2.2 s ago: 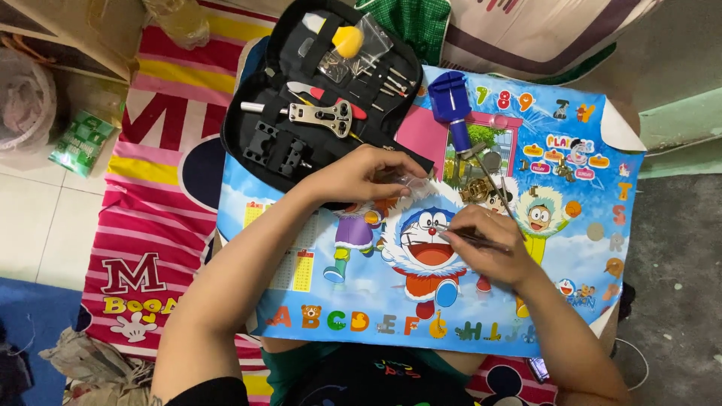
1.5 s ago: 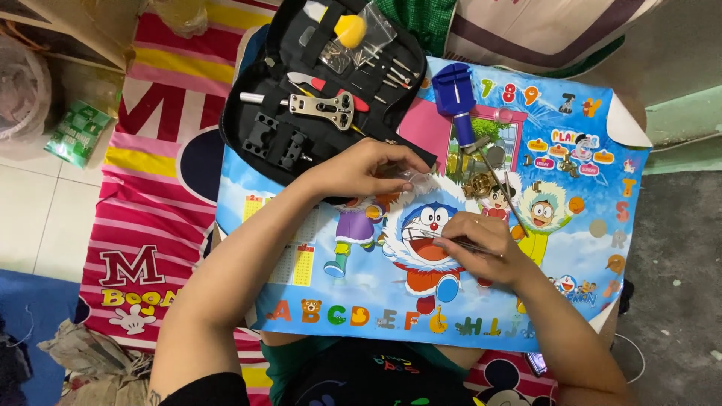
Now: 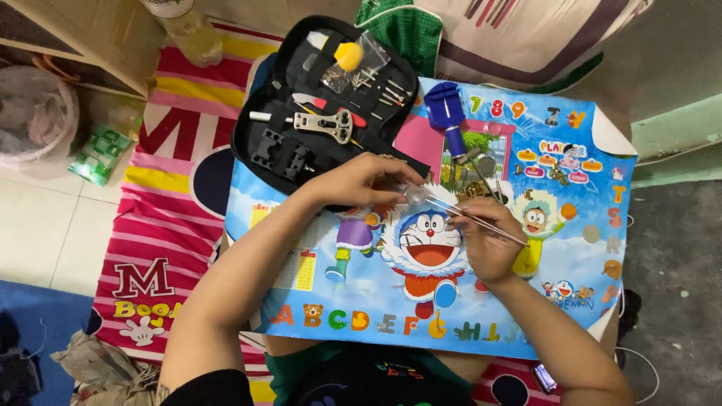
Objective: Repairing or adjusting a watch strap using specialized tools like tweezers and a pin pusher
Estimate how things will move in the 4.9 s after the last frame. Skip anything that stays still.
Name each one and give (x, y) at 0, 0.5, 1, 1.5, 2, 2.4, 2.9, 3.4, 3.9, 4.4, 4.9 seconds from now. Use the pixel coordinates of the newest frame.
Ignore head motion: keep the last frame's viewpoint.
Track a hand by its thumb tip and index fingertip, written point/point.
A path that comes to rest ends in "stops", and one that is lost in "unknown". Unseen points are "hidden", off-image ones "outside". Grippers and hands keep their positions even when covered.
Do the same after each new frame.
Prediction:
metal tweezers: (479, 222) (451, 239) (441, 242) (434, 244) (469, 214) (462, 236) (458, 238) (480, 227) (442, 233) (441, 231) (481, 223)
right hand: (459, 216)/(466, 216) (424, 226)/(426, 231) (417, 231)/(419, 236) (413, 236)/(417, 240) (448, 207)/(451, 205) (434, 226)/(437, 232) (435, 229)/(439, 230) (454, 215)/(461, 214) (418, 222)/(423, 223) (419, 221)/(423, 225) (460, 215)/(460, 217)

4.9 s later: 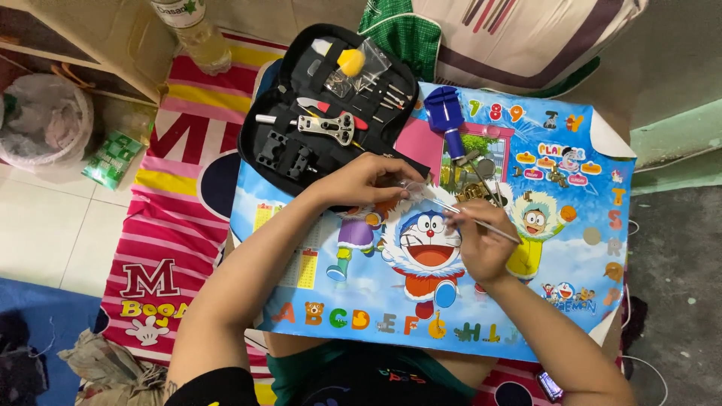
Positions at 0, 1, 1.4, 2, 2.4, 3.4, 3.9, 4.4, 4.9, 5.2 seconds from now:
metal tweezers: (478, 222) (463, 231) (453, 231) (477, 215) (449, 224) (454, 240) (454, 244) (464, 229) (456, 237) (444, 240)
small clear plastic bag: (414, 191) (416, 197) (414, 197) (414, 199) (412, 204) (405, 179) (399, 197) (399, 205) (390, 177) (392, 181)
left hand: (408, 195)/(425, 183) (407, 194)/(423, 182) (406, 194)/(422, 183) (407, 197)/(422, 185) (407, 212)/(426, 192) (409, 181)/(422, 168) (405, 209)/(419, 195) (408, 220)/(408, 214) (412, 191)/(411, 185) (413, 196)/(412, 189)
right hand: (458, 214)/(458, 216) (434, 234)/(436, 228) (430, 233)/(431, 232) (453, 213)/(459, 214) (426, 219)/(428, 218) (427, 235)/(431, 239) (426, 243)/(429, 243) (442, 224)/(448, 225) (429, 232)/(435, 236) (418, 234)/(425, 236)

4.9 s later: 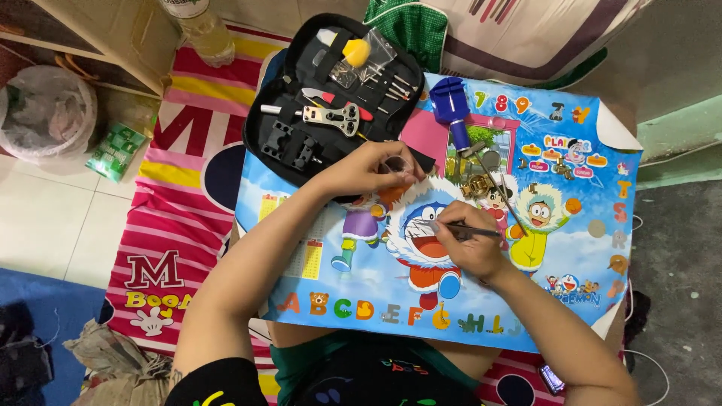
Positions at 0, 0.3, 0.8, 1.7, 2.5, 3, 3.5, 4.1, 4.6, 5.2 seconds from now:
metal tweezers: (460, 228) (448, 232) (445, 236) (472, 219) (455, 235) (459, 225) (467, 228) (447, 244) (498, 224) (496, 234)
small clear plastic bag: (396, 167) (397, 171) (399, 172) (400, 177) (398, 180) (404, 191) (400, 179) (402, 182) (411, 200) (416, 204)
left hand: (417, 181)/(417, 176) (418, 187)/(417, 179) (415, 189)/(415, 180) (416, 193)/(415, 189) (419, 193)/(416, 187) (417, 207)/(418, 199) (420, 197)/(416, 191) (419, 197)/(418, 191) (427, 217)/(426, 208) (433, 218)/(434, 212)
right hand: (433, 223)/(439, 227) (422, 225)/(429, 227) (422, 231)/(424, 232) (444, 208)/(448, 207) (430, 233)/(431, 234) (437, 220)/(439, 220) (440, 229)/(440, 229) (424, 243)/(425, 243) (459, 215)/(472, 219) (465, 239)/(469, 239)

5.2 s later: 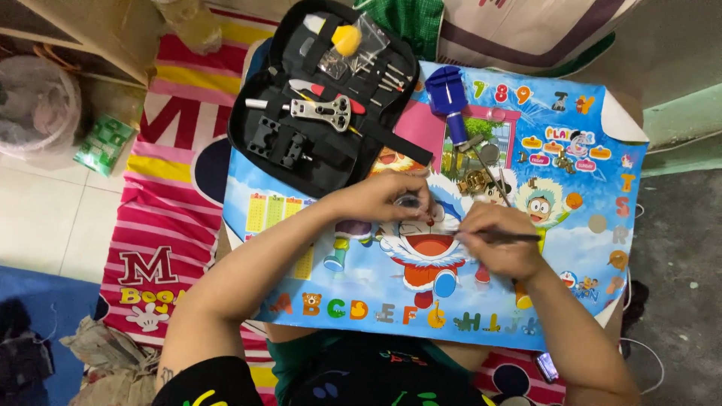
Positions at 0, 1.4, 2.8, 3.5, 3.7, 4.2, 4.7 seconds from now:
metal tweezers: (494, 235) (444, 254) (458, 247) (472, 249) (444, 289) (381, 336) (464, 277)
right hand: (461, 239)/(466, 240) (419, 245)/(418, 249) (435, 245)/(438, 246) (442, 241)/(451, 239) (408, 289)/(412, 284) (357, 336)/(362, 332) (433, 271)/(437, 264)

